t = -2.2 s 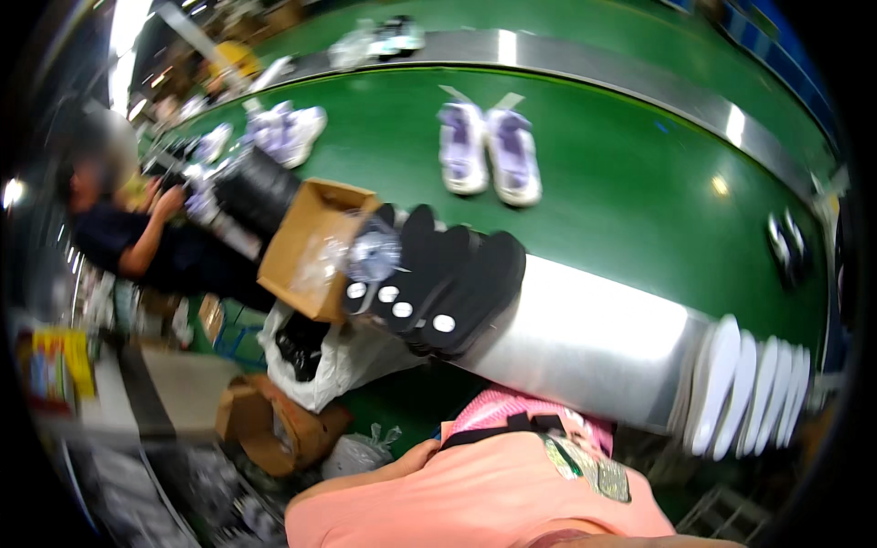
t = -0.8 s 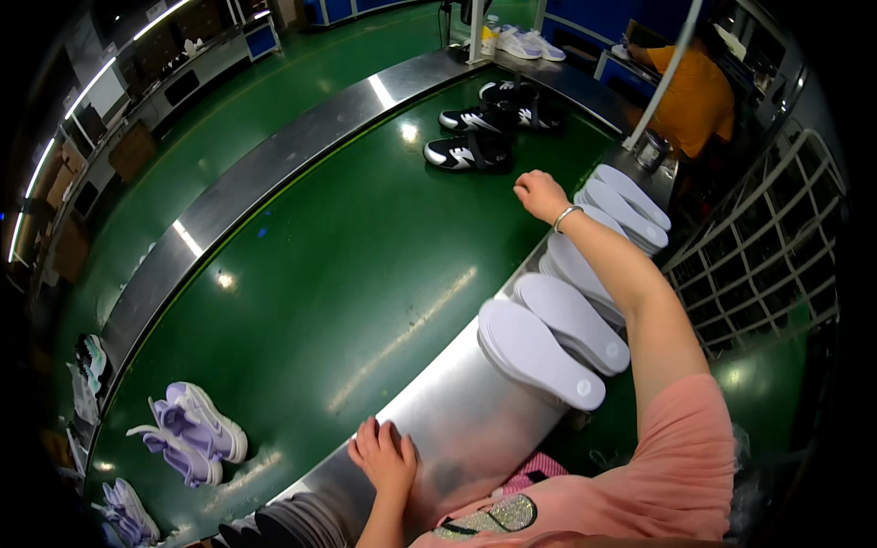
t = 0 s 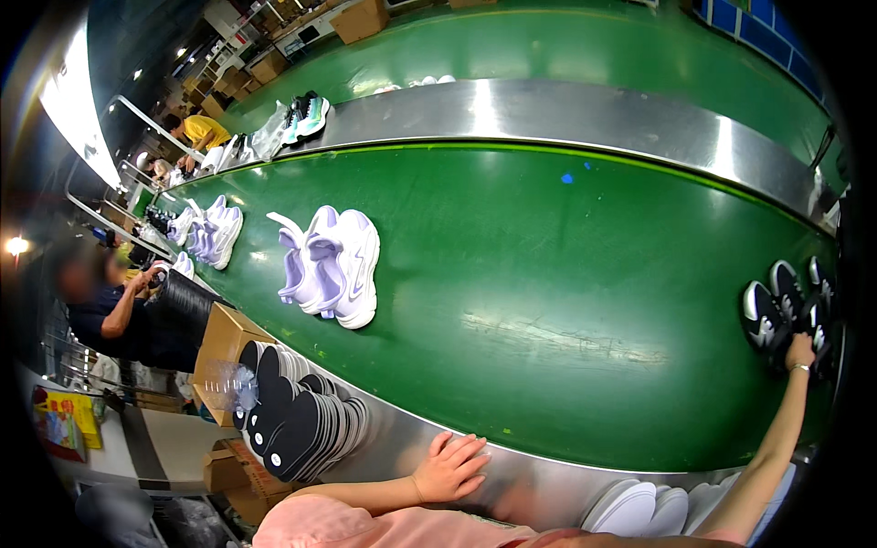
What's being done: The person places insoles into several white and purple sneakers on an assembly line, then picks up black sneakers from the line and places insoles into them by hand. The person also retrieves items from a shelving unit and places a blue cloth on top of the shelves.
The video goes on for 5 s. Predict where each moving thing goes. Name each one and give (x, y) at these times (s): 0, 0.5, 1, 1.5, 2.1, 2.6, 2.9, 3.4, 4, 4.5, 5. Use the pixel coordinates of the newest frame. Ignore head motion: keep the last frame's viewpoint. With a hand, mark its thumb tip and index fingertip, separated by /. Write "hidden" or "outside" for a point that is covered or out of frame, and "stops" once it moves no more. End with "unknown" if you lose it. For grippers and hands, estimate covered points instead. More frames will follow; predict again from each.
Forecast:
black sneaker with strap: (765, 322) (551, 370) (489, 451) (496, 468) (489, 473) (492, 478) (467, 475) (449, 477) (449, 477) (463, 470) (477, 463)
black sneaker with strap: (792, 301) (641, 357) (540, 466) (554, 482) stops
black insole: (287, 397) (287, 397) (287, 397) (287, 397) (287, 397) (287, 397) (287, 397) (291, 394) (295, 391) (409, 505) (470, 530)
left hand: (482, 477)/(487, 457) (489, 455)/(488, 426) (485, 492)/(494, 467) (511, 441)/(516, 441) (515, 428)/(523, 424) (524, 433)/(531, 425) (484, 448)/(487, 435) (253, 399)/(256, 392) (294, 414)/(275, 387) (392, 543)/(386, 517) (486, 467)/(483, 445)
right hand: (799, 349)/(798, 346) (615, 424)/(622, 420) (501, 500)/(520, 505) (507, 504)/(523, 508) (505, 472)/(501, 459) (502, 481)/(498, 480) (505, 500)/(512, 503) (435, 528)/(439, 517) (453, 520)/(459, 504) outside outside

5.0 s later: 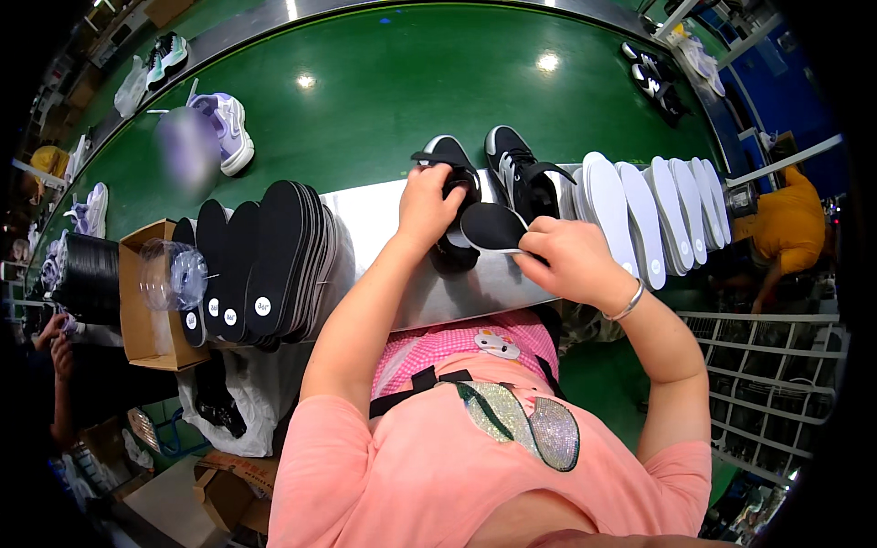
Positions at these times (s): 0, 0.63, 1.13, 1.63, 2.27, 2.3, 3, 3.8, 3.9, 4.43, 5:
black sneaker with strap: (451, 200) (471, 220) (471, 222) (473, 225) (429, 202) (429, 203) (426, 193) (429, 201) stops
black sneaker with strap: (522, 178) (522, 178) (522, 178) (522, 178) (522, 178) (522, 178) (522, 178) (522, 178) (522, 178) (528, 236) (529, 235)
black insole: (499, 229) (503, 238) (487, 238) (489, 241) (433, 220) stops
black insole: (238, 267) (238, 267) (238, 267) (238, 267) (238, 267) (238, 267) (245, 248) (585, 205) (616, 222) (601, 263) (560, 252)
left hand: (462, 188)/(447, 172) (470, 201)/(461, 204) (469, 196)/(463, 192) (468, 198)/(462, 188) (421, 176)/(410, 148) (414, 182)/(402, 154) (302, 273)/(263, 247) (567, 270)/(566, 233) (561, 230)/(556, 183) (533, 201)/(521, 190) (532, 208)/(521, 200)
right hand: (529, 257)/(534, 255) (533, 268)/(538, 251) (500, 248)/(502, 249) (514, 252)/(518, 254) (542, 239)/(539, 220) (545, 238)/(543, 221) (440, 260)/(442, 245) (582, 233)/(585, 228) (605, 232)/(604, 229) (584, 263)/(584, 277) (573, 286)/(582, 277)

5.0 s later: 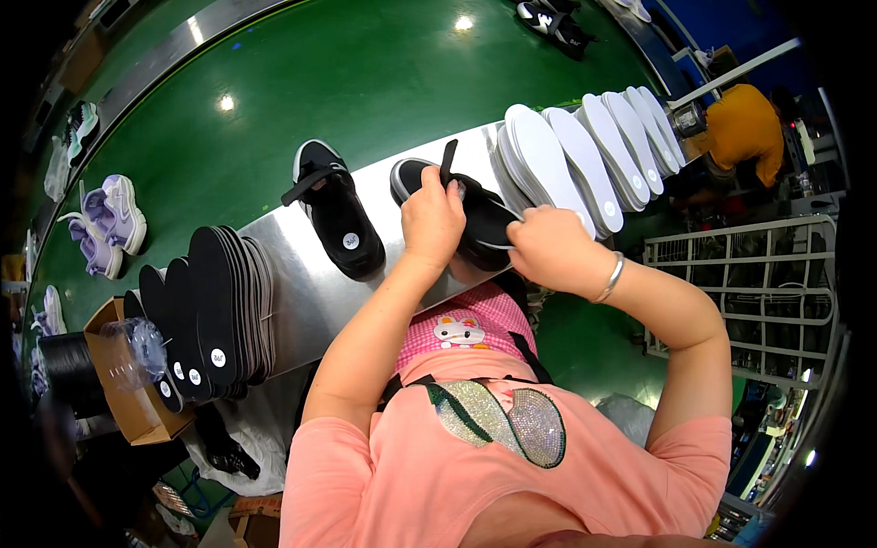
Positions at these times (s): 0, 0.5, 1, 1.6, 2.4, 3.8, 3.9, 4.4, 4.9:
black sneaker with strap: (336, 210) (336, 210) (336, 210) (336, 210) hidden (346, 193) (347, 187) (352, 214) (348, 219)
black sneaker with strap: (459, 212) (458, 211) (460, 210) (463, 217) (446, 214) (419, 202) (418, 196) (413, 206) (416, 203)
black insole: (493, 226) (476, 228) (478, 227) (486, 243) hidden hidden hidden hidden hidden
left hand: (455, 184)/(442, 178) (450, 180)/(440, 177) (449, 180)/(437, 175) (459, 185)/(457, 182) (471, 196)/(446, 171) (418, 226)/(378, 184) (413, 221)/(380, 181) (380, 280)/(371, 216) (383, 277)/(373, 215)
right hand: (519, 255)/(527, 244) (485, 233)/(487, 233) (508, 253)/(510, 253) (474, 197)/(474, 211) (504, 207)/(499, 214) (445, 282)/(443, 278) (440, 279)/(439, 276) (419, 281)/(416, 277) (421, 276)/(416, 270)

